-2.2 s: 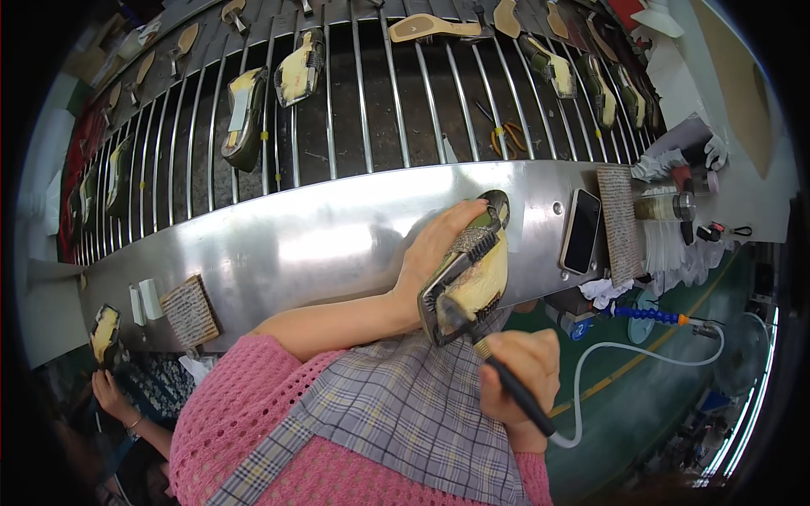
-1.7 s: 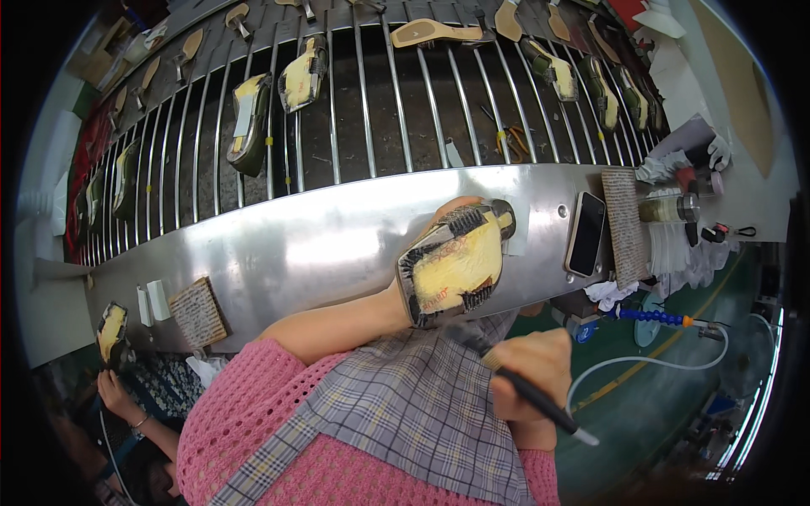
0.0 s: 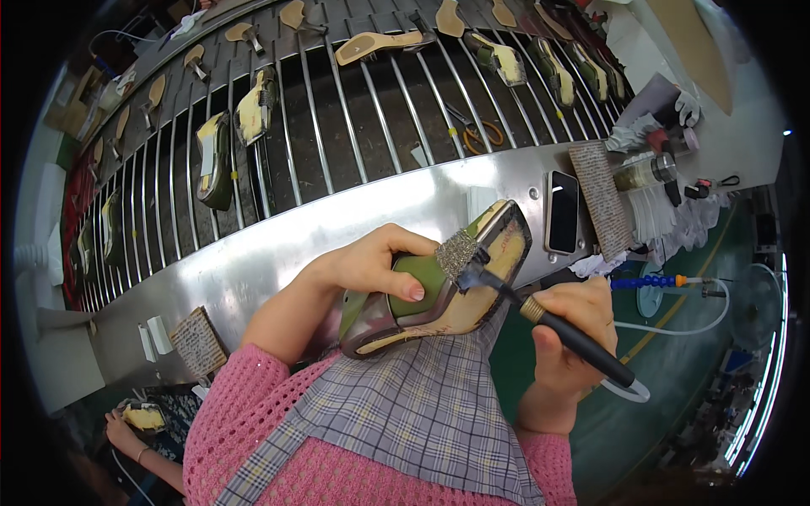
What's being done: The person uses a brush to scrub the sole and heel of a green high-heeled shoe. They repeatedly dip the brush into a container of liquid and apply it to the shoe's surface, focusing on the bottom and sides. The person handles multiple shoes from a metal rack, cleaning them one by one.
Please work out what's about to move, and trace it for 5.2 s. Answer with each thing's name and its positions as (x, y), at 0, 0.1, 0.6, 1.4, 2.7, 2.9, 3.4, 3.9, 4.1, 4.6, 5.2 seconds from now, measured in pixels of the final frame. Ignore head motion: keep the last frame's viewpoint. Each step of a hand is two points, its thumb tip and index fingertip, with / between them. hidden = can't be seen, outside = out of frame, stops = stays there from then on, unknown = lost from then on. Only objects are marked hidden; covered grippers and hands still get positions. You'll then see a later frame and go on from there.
black glue brush with hose: (544, 319) (546, 314) (563, 322) (543, 334) (558, 307) (550, 317) (546, 330) (560, 296) (579, 282) (623, 295) (646, 267)
green high-heeled shoe on last: (437, 285) (439, 284) (450, 280) (467, 253) (484, 244) (485, 240) (488, 244) (498, 294) (495, 295) (502, 262) (500, 246)
left hand: (425, 300)/(433, 279) (429, 298)/(438, 277) (451, 288)/(443, 274) (476, 229)/(489, 227) (485, 189)/(500, 219) (481, 182)/(499, 213) (487, 182)/(508, 213) (517, 229)/(533, 262) (517, 230)/(534, 257) (509, 204)/(529, 222) (495, 196)/(517, 217)
right hand: (517, 329)/(542, 297) (520, 327)/(544, 298) (529, 330)/(557, 297) (517, 339)/(542, 313) (526, 314)/(551, 288) (517, 326)/(541, 299) (517, 344)/(525, 318) (539, 320)/(535, 299) (565, 294)/(564, 277) (608, 288)/(609, 270) (637, 256)/(633, 243)

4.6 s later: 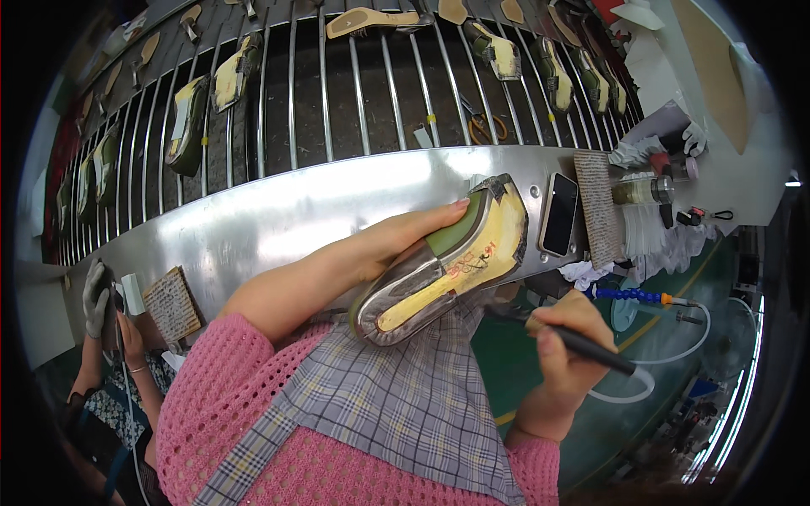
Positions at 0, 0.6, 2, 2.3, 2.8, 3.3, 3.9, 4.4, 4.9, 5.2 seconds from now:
black glue brush with hose: (557, 335) (597, 305) (568, 255) (566, 265) (608, 248) (589, 243) (579, 250) (577, 253) (549, 202) (550, 195)
green high-heeled shoe on last: (445, 263) (449, 245) (485, 211) (487, 212) (422, 158) (305, 84) (304, 74) stops
white rectangular strip: hidden hidden (508, 235) (504, 236) (429, 161) (306, 89) (308, 69) stops
white rectangular strip: (423, 137) (423, 137) (423, 137) (423, 137) (423, 137) (423, 137) hidden hidden (495, 127) (512, 203)
left hand: (460, 206)/(481, 227) (447, 194)/(470, 218) (462, 161)/(488, 172) (464, 168)/(485, 172) (382, 115)/(427, 120) (272, 50)/(288, 56) (436, 134)/(440, 125) (421, 142)/(423, 140) (479, 145)/(468, 148) (502, 200)/(495, 194)
right hand: (542, 324)/(547, 305) (588, 292)/(588, 276) (567, 249)/(545, 248) (550, 250)/(548, 250) (603, 235)/(592, 233) (586, 233)/(576, 233) (576, 242)/(568, 240) (575, 243)/(567, 241) (530, 195)/(538, 187) (522, 187)/(538, 184)

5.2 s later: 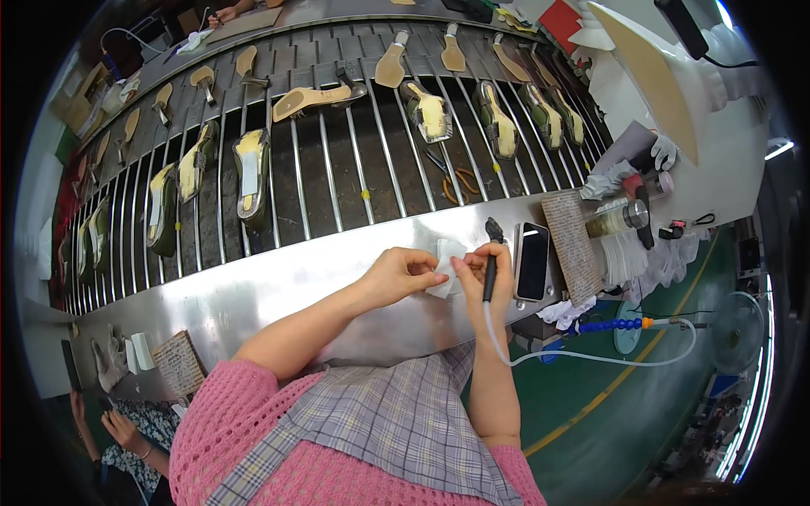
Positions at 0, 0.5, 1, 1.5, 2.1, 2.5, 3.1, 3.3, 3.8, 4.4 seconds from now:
black glue brush with hose: (491, 262) (513, 250) (538, 285) (538, 291) (537, 296) (532, 301) (495, 307) (487, 297) (503, 289) (501, 297)
green high-heeled shoe on last: (496, 120) (496, 120) (496, 120) (496, 120) (493, 94) (376, 196) (402, 308) (404, 310) (413, 311) (417, 313)
white rectangular strip: (442, 281) (479, 249) stops
left hand: (440, 276)/(437, 269) (447, 257)/(443, 220) (415, 137)/(417, 98) (489, 154)/(511, 130) (491, 86)/(482, 74) (364, 181)/(375, 167) (434, 327)/(406, 267) (436, 325)/(408, 273) (441, 324)/(414, 276) (442, 326)/(419, 280)
right hand: (458, 260)/(477, 252) (493, 250)/(504, 236) (546, 283)/(539, 276) (544, 284)/(536, 280) (529, 299)/(537, 289) (531, 293)/(526, 292) (484, 298)/(486, 298) (475, 293)/(480, 292) (496, 284)/(499, 278) (491, 293)/(494, 286)

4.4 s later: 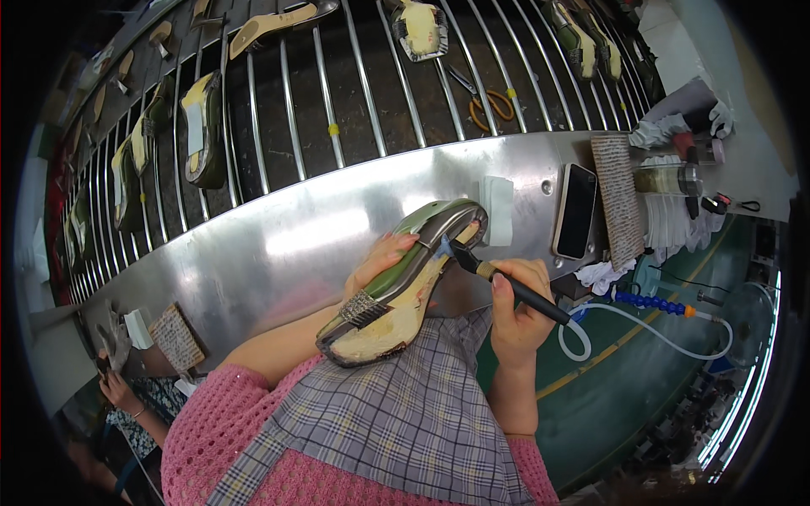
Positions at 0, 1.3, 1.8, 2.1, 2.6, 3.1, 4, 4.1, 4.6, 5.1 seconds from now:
black glue brush with hose: (504, 281) (521, 287) (512, 338) (499, 368) (555, 338) (566, 360) (522, 424) (561, 379) (547, 413) (637, 339)
green high-heeled shoe on last: (400, 285) (420, 284) (428, 287) (436, 289) (469, 287) (488, 291) (498, 278) (498, 278) (488, 273) (520, 263)
left hand: (431, 302)/(395, 252) (446, 299)/(419, 259) (452, 301)/(433, 256) (464, 299)/(449, 252) (492, 286)/(485, 227) (502, 283)/(510, 230) (520, 276)/(506, 209) (518, 272)/(507, 205) (514, 263)/(512, 205) (496, 252)/(512, 238)
right hand: (491, 275)/(497, 265) (516, 283)/(511, 274) (493, 337)/(505, 322) (483, 363)/(504, 346) (531, 344)/(553, 324) (539, 367)/(558, 346) (502, 412)/(527, 399) (518, 394)/(545, 377) (531, 412)/(551, 392) (631, 337)/(631, 318)

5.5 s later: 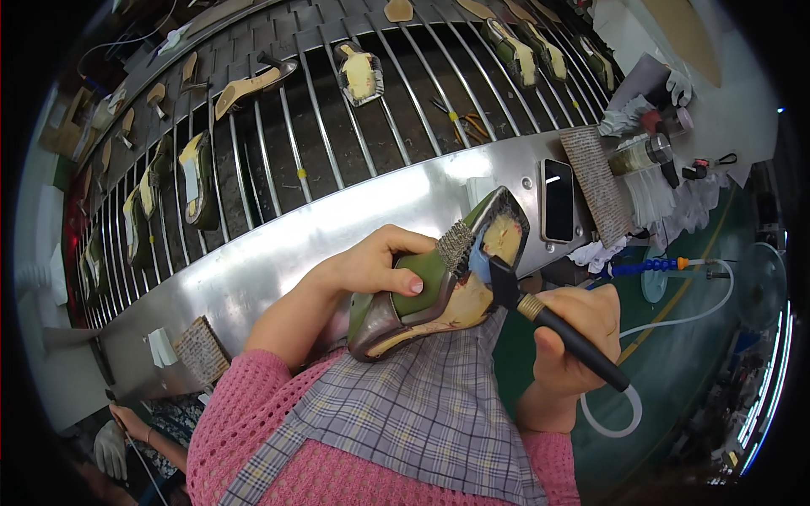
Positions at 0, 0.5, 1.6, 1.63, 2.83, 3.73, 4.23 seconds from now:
black glue brush with hose: (551, 321) (574, 296) (588, 322) (585, 322) (547, 322) (539, 327) (529, 330)
green high-heeled shoe on last: (439, 278) (447, 281) (470, 267) (470, 266) (476, 247) (473, 251) (479, 265)
left hand: (424, 292)/(440, 274) (432, 295)/(442, 278) (473, 271)/(487, 253) (474, 267)/(488, 250) (472, 199)/(491, 224) (465, 193)/(489, 221) (479, 207)/(501, 227)
right hand: (515, 333)/(547, 301) (551, 308)/(569, 279) (564, 334)/(579, 301) (560, 336)/(577, 302) (517, 335)/(538, 307) (508, 338)/(530, 314) (506, 339)/(509, 322)

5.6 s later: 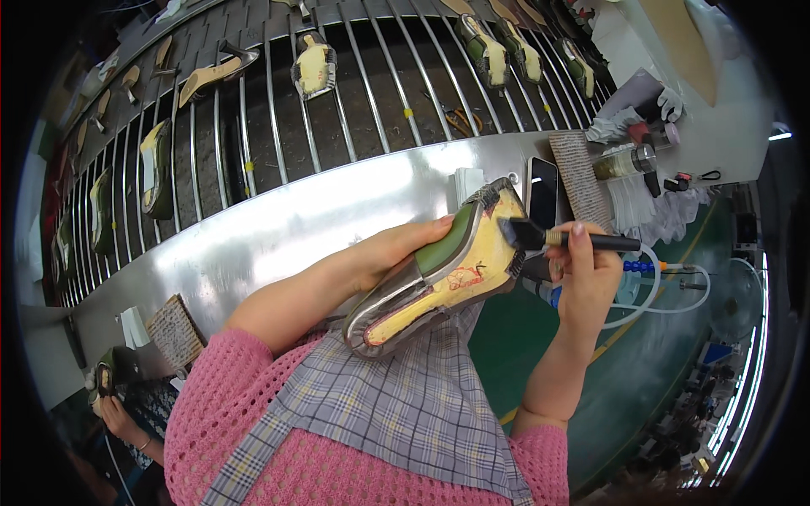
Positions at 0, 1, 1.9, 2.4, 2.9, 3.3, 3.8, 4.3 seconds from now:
black glue brush with hose: (570, 239) (591, 267) (538, 190) (539, 189) (573, 232) (570, 225) (597, 220) (599, 229)
green high-heeled shoe on last: (437, 269) (445, 247) (415, 209) (454, 195) (484, 194) (492, 197) (500, 202) (426, 118)
white rectangular strip: (470, 182) (470, 182) (470, 182) (520, 192) (597, 180) (530, 202) (543, 213) (439, 93)
left hand: (445, 214)/(471, 234) (438, 193)/(466, 207) (391, 159)/(429, 167) (427, 142)/(476, 158) (462, 149)/(488, 161) (470, 153)/(495, 159) (480, 162)/(503, 181) (394, 81)/(429, 88)
right hand: (572, 231)/(557, 234) (580, 258)/(579, 252) (536, 179)/(526, 184) (537, 179)/(526, 185) (583, 225)/(563, 222) (573, 218)/(555, 221) (587, 209)/(582, 208) (597, 223)/(589, 220)

